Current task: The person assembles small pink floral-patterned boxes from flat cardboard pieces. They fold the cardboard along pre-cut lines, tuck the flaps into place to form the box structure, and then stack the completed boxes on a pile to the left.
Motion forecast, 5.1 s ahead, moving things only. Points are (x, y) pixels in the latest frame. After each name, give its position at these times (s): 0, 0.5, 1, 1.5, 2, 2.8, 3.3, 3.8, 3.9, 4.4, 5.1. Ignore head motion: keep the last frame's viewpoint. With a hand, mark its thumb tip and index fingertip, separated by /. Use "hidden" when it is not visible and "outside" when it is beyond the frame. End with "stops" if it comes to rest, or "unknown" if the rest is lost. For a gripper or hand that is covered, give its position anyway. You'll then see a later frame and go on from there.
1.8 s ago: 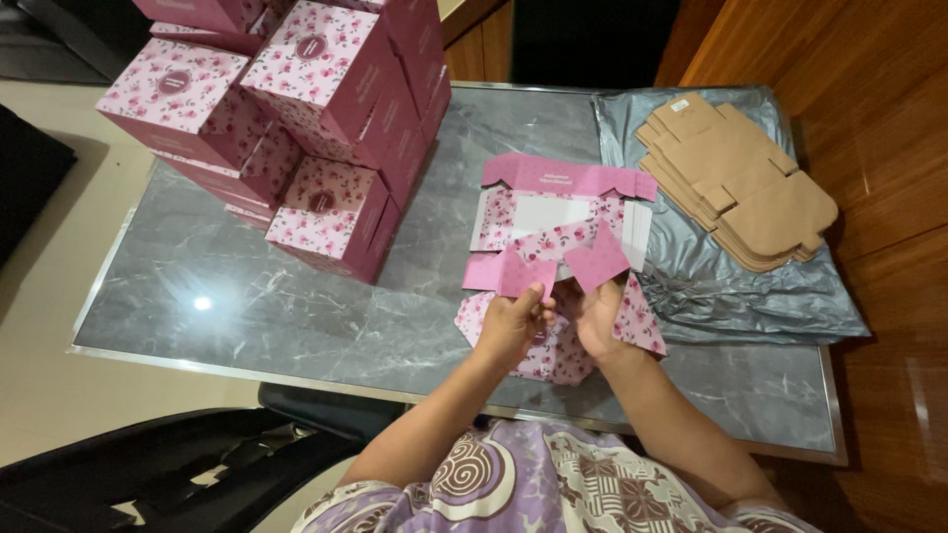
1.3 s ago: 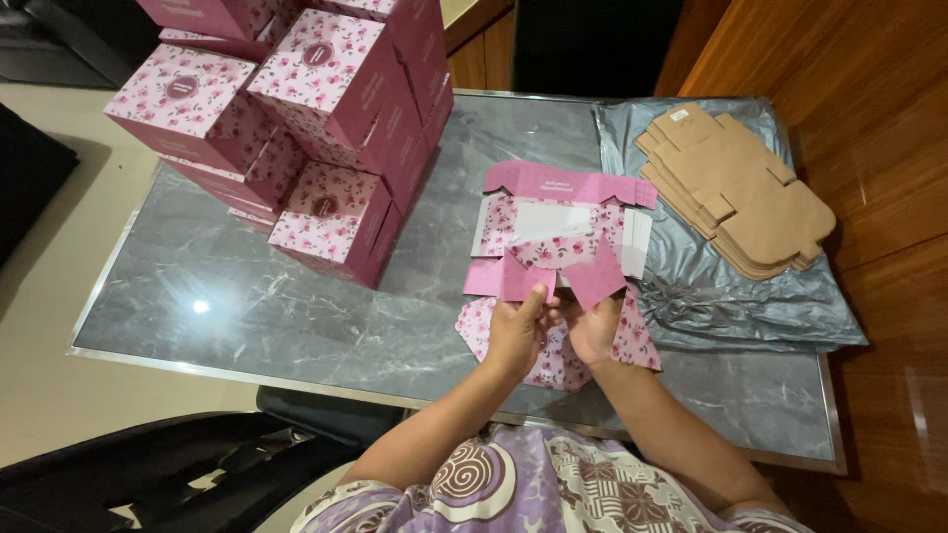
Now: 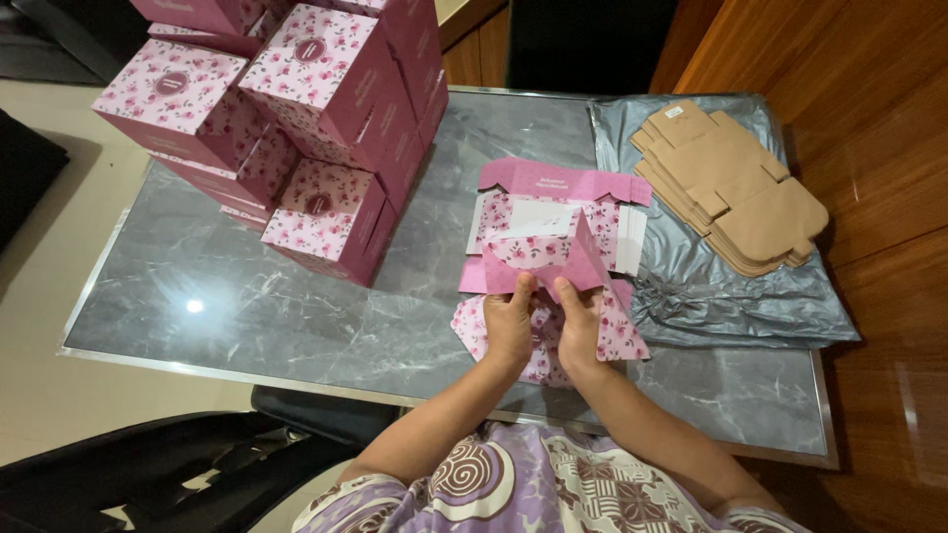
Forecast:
pink floral cardboard box: (551, 266) (553, 261) (554, 257) (556, 265) (551, 259) (548, 281) stops
left hand: (527, 273)/(532, 281) (533, 278)/(540, 283) (526, 282)/(542, 285) (530, 283)/(548, 284) (532, 288)/(554, 282) (497, 304)/(468, 244) (516, 316)/(494, 259) (505, 283)/(490, 252) (501, 283)/(491, 255) (496, 278)/(499, 292) (496, 272)/(494, 262)
right hand: (561, 284)/(561, 266) (563, 282)/(576, 261) (576, 278)/(582, 259) (569, 278)/(571, 267) (566, 281)/(564, 262) (601, 327)/(586, 306) (610, 307)/(615, 263) (589, 301)/(617, 257) (587, 297)/(613, 252) (583, 295)/(601, 254) (581, 292)/(600, 255)

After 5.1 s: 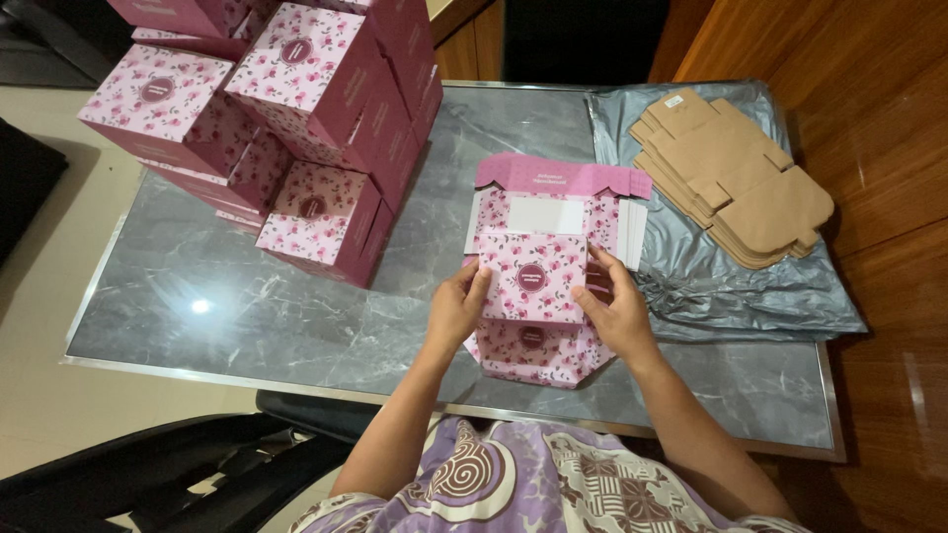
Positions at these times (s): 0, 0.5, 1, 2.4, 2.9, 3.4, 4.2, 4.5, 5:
pink floral cardboard box: (532, 277) (535, 287) (531, 281) (530, 262) (533, 266) (536, 270) (496, 274) (393, 258) (277, 229)
left hand: (487, 270)/(485, 259) (492, 285)/(476, 248) (499, 318)/(470, 237) (498, 274)/(479, 223) (503, 274)/(483, 221) (508, 280)/(485, 222) (454, 332)/(422, 257) (341, 286)/(299, 260) (331, 304)/(222, 269)
right hand: (573, 288)/(592, 250) (578, 302)/(591, 257) (566, 334)/(590, 308) (569, 289)/(576, 254) (569, 301)/(579, 257) (570, 291)/(584, 253) (543, 266)/(547, 241) (458, 281)/(460, 256) (366, 272)/(360, 255)

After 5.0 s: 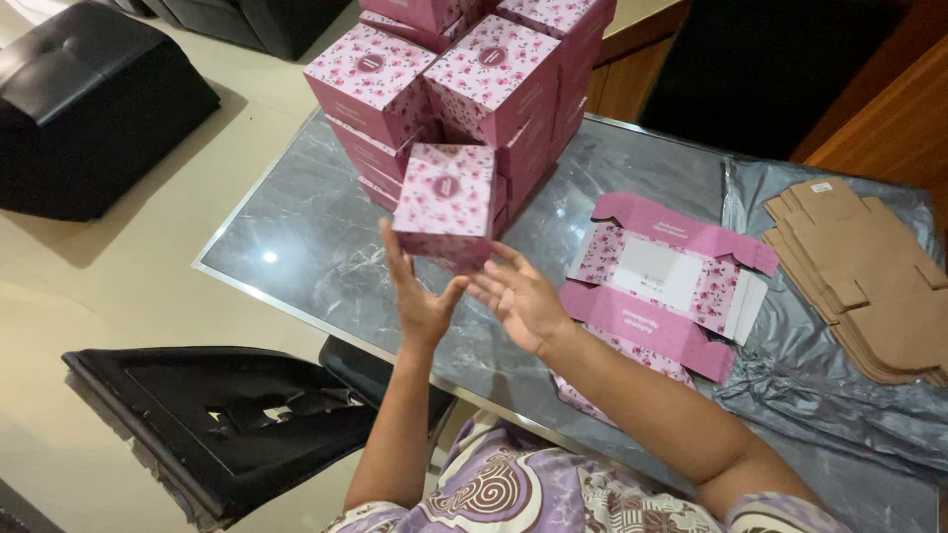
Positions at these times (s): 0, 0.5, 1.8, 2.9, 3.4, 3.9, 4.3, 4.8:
pink floral cardboard box: (446, 204) (450, 185) stops
pink floral cardboard box: (646, 299) (646, 299) (646, 299) (653, 309) (812, 271) (667, 241) (663, 265) (662, 264)
left hand: (470, 284)/(386, 226) (472, 245)/(391, 209) (588, 358)/(588, 311) (595, 394)/(599, 318) (606, 336)/(594, 282) (622, 320)/(605, 279) (598, 312)/(574, 255) (630, 372)/(615, 304)
right hand: (496, 265)/(491, 248) (529, 295)/(514, 279) (643, 389)/(654, 345) (624, 418)/(616, 372) (902, 361)/(870, 370) (680, 363)/(684, 348) (715, 371)/(752, 341) (651, 377)/(689, 330)

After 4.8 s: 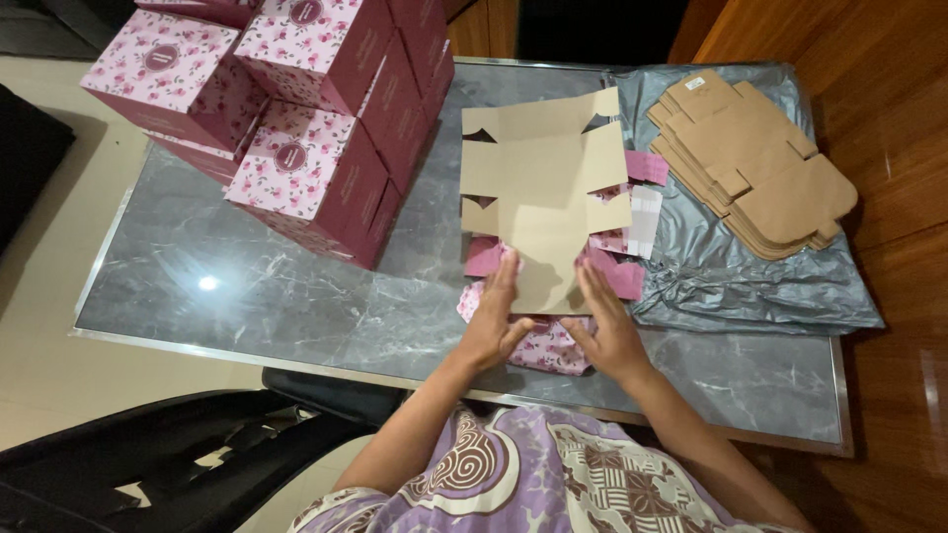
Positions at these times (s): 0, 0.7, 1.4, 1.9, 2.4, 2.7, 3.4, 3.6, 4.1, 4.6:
pink floral cardboard box: (544, 204) (543, 202) (541, 200) (543, 192) (534, 187) (533, 190) (539, 229) (546, 236) (558, 250) (558, 252)
left hand: (539, 320)/(511, 257) (553, 336)/(544, 270) (523, 305)/(534, 273) (530, 301)/(534, 267) (542, 318)/(511, 241) (508, 269)/(481, 229) (518, 293)/(501, 239) (535, 309)/(528, 254) (530, 300)/(535, 283) (530, 296)/(512, 255)
right hand: (562, 319)/(585, 263) (552, 331)/(563, 273) (571, 298)/(567, 267) (554, 302)/(563, 265) (589, 274)/(622, 230) (592, 272)/(603, 230) (597, 289)/(626, 241) (573, 316)/(590, 253) (600, 278)/(590, 264) (588, 285)/(582, 272)

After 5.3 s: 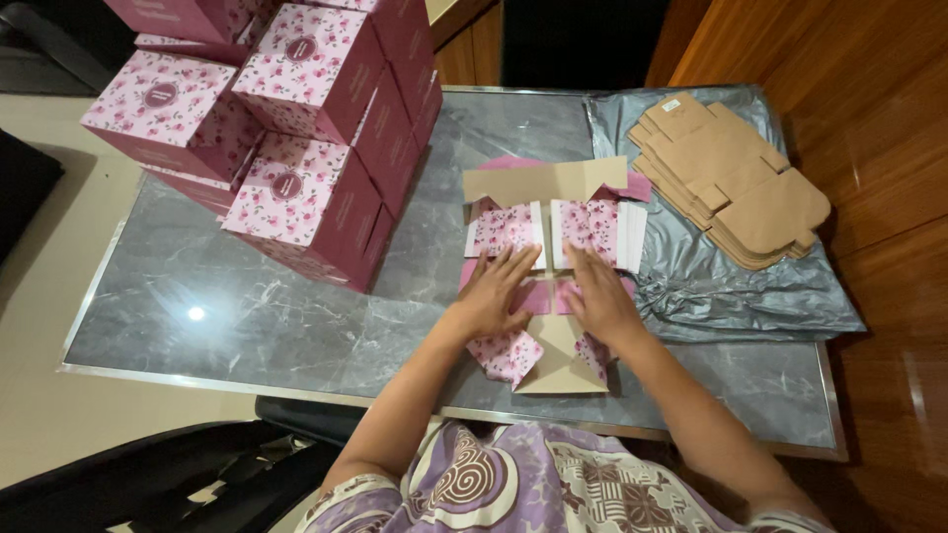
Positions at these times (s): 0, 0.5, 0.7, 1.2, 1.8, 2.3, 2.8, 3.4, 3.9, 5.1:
pink floral cardboard box: (550, 274) (551, 267) (551, 280) (553, 286) (553, 289) (546, 278) (538, 243) (562, 239) (562, 231) (520, 225)
left hand: (531, 316)/(535, 245) (524, 243)/(521, 211) (521, 254)/(476, 205) (522, 263)/(514, 193) (551, 229)/(523, 185) (496, 187)/(490, 151) (447, 232)/(426, 189) (446, 279)/(455, 246) (514, 310)/(517, 303) (548, 240)/(539, 236)
right hand: (565, 291)/(570, 243) (570, 233)/(568, 222) (570, 245)/(577, 219) (570, 252)/(555, 219) (567, 246)/(556, 200) (535, 341)/(522, 283) (548, 306)/(540, 266) (537, 280)/(537, 274) (558, 284)/(554, 280) (559, 291)/(568, 272)

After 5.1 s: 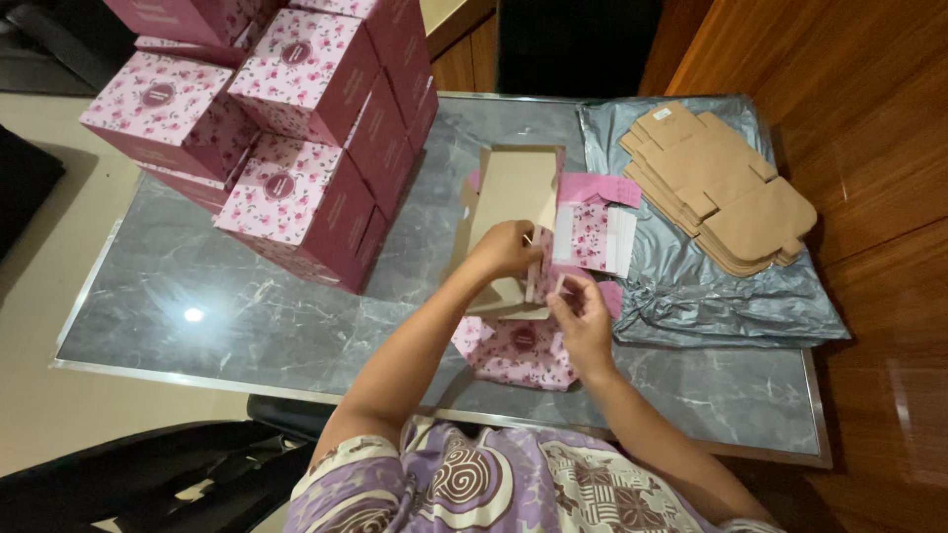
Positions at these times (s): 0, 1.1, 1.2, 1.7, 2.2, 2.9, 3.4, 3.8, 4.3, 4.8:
pink floral cardboard box: (514, 230) (527, 221) (532, 231) (541, 240) (546, 231) (530, 226) (550, 226) (522, 233) (536, 273) (545, 262)
left hand: (542, 245)/(533, 241) (560, 262)/(556, 261) (557, 272)/(556, 268) (511, 284)/(521, 266) (523, 283)/(527, 238) (538, 296)/(553, 232) (537, 304)/(572, 263) (538, 306)/(570, 284) (474, 253)/(513, 241) (510, 253)/(531, 266)
right hand: (552, 295)/(561, 277) (555, 290)/(561, 286) (557, 292)/(558, 287) (588, 255)/(594, 246) (565, 262)/(575, 260) (562, 283)/(566, 272) (563, 288)/(582, 235) (556, 304)/(554, 294) (546, 293)/(550, 274) (531, 310)/(539, 286)

